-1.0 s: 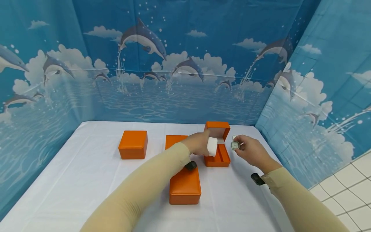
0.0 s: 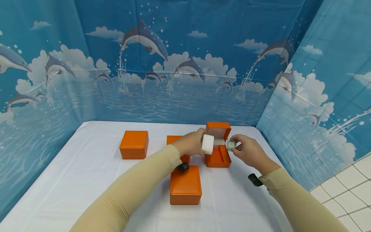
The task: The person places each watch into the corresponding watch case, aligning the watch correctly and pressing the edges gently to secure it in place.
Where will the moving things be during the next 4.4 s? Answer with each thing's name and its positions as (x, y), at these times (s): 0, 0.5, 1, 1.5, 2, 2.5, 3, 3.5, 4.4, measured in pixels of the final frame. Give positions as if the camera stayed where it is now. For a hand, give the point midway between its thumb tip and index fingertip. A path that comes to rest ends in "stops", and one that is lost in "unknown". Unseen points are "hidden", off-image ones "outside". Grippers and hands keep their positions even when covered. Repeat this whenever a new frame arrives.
pale green wristwatch: (231, 144) (228, 143) (223, 143) (219, 143) (216, 145) stops
right hand: (236, 146) (233, 144) (228, 144) (225, 144) (222, 145) stops

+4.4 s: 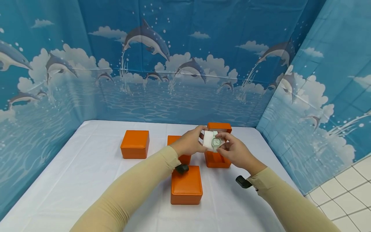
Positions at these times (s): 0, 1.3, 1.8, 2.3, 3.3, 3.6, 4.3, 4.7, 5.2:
white watch cushion: (209, 140) (207, 137) (207, 136) (206, 136) (207, 134) stops
pale green wristwatch: (216, 142) (215, 139) (215, 138) (214, 139) (214, 137) stops
right hand: (222, 143) (221, 140) (222, 139) (221, 139) (222, 137) stops

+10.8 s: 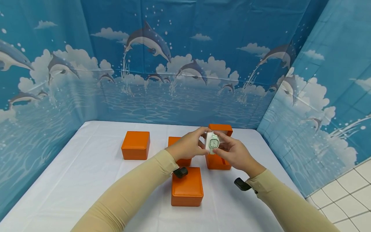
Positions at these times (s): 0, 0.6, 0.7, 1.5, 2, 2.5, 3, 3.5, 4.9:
white watch cushion: (210, 142) (211, 142) (211, 142) (212, 142) (212, 142) (212, 141) (212, 142) (213, 142) (218, 143)

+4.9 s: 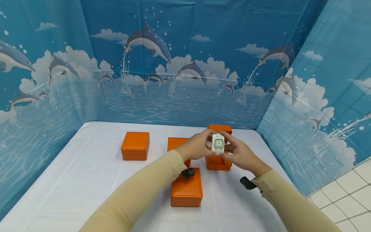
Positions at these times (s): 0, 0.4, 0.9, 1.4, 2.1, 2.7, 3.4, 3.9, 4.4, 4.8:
white watch cushion: (217, 144) (220, 144) (220, 146) (221, 146) (220, 150) (220, 152) (219, 155) stops
pale green wristwatch: (219, 143) (221, 143) (222, 145) (222, 145) (221, 148) (221, 149) (219, 151) stops
left hand: (222, 144) (225, 144) (226, 145) (226, 146) (224, 151) (223, 155) (222, 157) stops
right hand: (224, 143) (227, 144) (229, 145) (229, 145) (228, 149) (227, 152) (227, 153) (226, 153) (226, 154) (226, 156)

